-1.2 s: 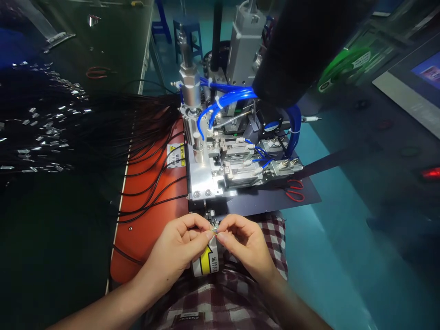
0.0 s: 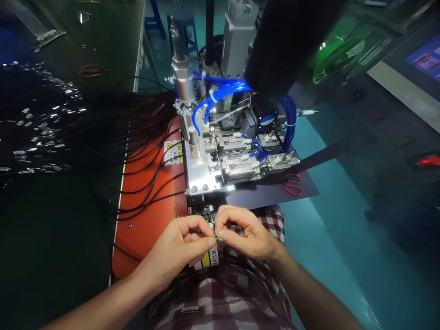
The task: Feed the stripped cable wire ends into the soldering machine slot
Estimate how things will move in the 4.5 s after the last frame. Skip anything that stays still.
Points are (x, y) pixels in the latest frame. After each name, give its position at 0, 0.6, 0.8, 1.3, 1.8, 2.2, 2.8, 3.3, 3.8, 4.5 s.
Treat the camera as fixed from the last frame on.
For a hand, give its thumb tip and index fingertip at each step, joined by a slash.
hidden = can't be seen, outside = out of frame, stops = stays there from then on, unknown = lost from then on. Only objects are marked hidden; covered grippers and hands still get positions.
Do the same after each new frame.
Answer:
black cable with stripped colored wire ends: (216, 238) (213, 230) (213, 231) (215, 231) (213, 231) (213, 231) (213, 230) (213, 231) (214, 231) (217, 237)
left hand: (219, 238)/(212, 242) (214, 229)/(209, 236) (214, 228)/(209, 235) (217, 231)/(211, 236) (214, 228)/(209, 233) (216, 229)/(211, 236) (215, 228)/(210, 235) (217, 229)/(211, 236) (216, 229)/(211, 235) (219, 237)/(216, 240)
right hand: (218, 231)/(220, 238) (218, 227)/(219, 232) (217, 227)/(220, 233) (218, 226)/(221, 232) (218, 229)/(220, 236) (221, 225)/(220, 229) (223, 230)/(221, 236) (223, 228)/(221, 229) (222, 231)/(220, 237) (223, 232)/(227, 238)

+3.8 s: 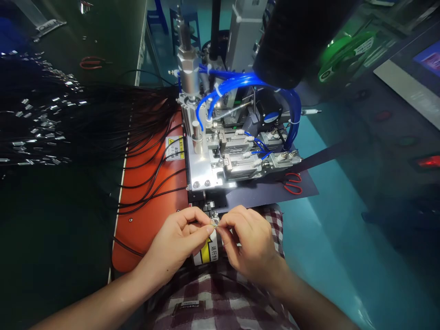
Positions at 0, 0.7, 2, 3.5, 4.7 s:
left hand: (217, 224)/(211, 230) (220, 233)/(216, 235) (218, 231)/(214, 237) (216, 229)/(211, 235) (215, 225)/(210, 233)

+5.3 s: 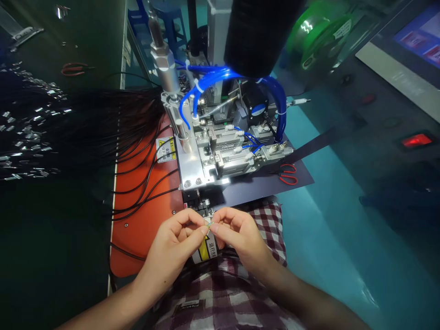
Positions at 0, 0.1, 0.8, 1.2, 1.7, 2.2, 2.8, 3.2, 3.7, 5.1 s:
black cable with stripped colored wire ends: (208, 225) (208, 225) (209, 225) (209, 224) (209, 220) (204, 202) stops
left hand: (211, 224)/(207, 231) (210, 225)/(206, 231) (209, 224)/(205, 233) (211, 227)/(209, 232) (207, 220)/(208, 227) (194, 211)/(202, 205) stops
right hand: (210, 226)/(214, 230) (210, 226)/(215, 230) (213, 225)/(212, 227) (211, 223)/(216, 232) (215, 219)/(218, 228) (212, 199)/(214, 205) (210, 199)/(213, 204) (212, 199)/(214, 205) (213, 200)/(214, 206) (215, 198)/(214, 204)

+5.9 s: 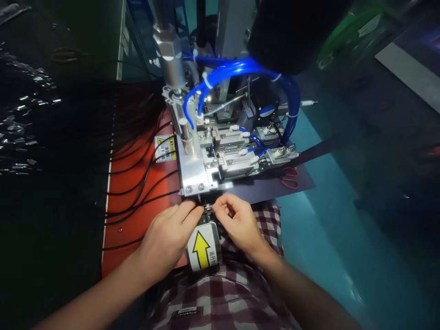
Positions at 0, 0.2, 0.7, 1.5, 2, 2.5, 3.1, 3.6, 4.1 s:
right hand: (215, 206)/(216, 213) (216, 203)/(216, 210) (207, 203)/(208, 209) (216, 200)/(215, 206) (217, 205)/(211, 203) (221, 203)/(216, 205) (211, 203)/(214, 210) stops

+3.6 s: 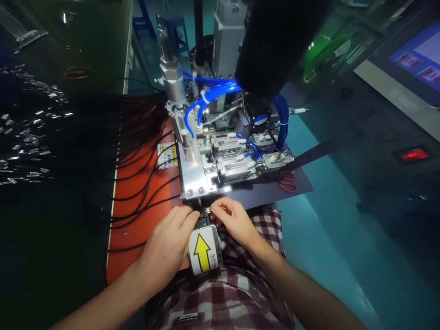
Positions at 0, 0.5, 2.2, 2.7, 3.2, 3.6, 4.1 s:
black cable with stripped colored wire ends: (203, 213) (207, 209) (157, 207) (146, 215) stops
black cable with stripped colored wire ends: hidden hidden hidden hidden (130, 270) (189, 248) (213, 234)
left hand: (190, 226)/(202, 215) (192, 225)/(206, 212) (173, 228)/(173, 206) unknown
right hand: (210, 205)/(213, 212) (210, 203)/(214, 214) (229, 210)/(227, 222) (239, 214)/(238, 224) (237, 228)/(237, 236) (214, 239)/(212, 234) (218, 232)/(217, 234)

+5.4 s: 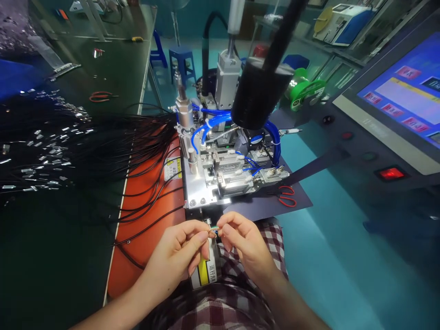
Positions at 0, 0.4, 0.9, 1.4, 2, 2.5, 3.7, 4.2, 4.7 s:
black cable with stripped colored wire ends: (212, 232) (212, 232) (213, 236) (217, 244) (218, 246) (213, 236) (213, 239) (213, 241) (213, 243)
left hand: (211, 231)/(213, 244) (212, 232)/(215, 240) (214, 238)/(217, 246) (218, 241)/(217, 245) (219, 243)/(216, 245) (215, 236)/(211, 242) (213, 235)/(212, 243) (214, 238)/(213, 248) (214, 239)/(214, 247)
right hand: (222, 225)/(219, 227) (221, 226)/(220, 232) (217, 231)/(218, 238) (230, 230)/(232, 234) (221, 236)/(222, 244) (221, 227)/(221, 232) (218, 233)/(217, 239) (220, 236)/(218, 240) (217, 240)/(218, 245)

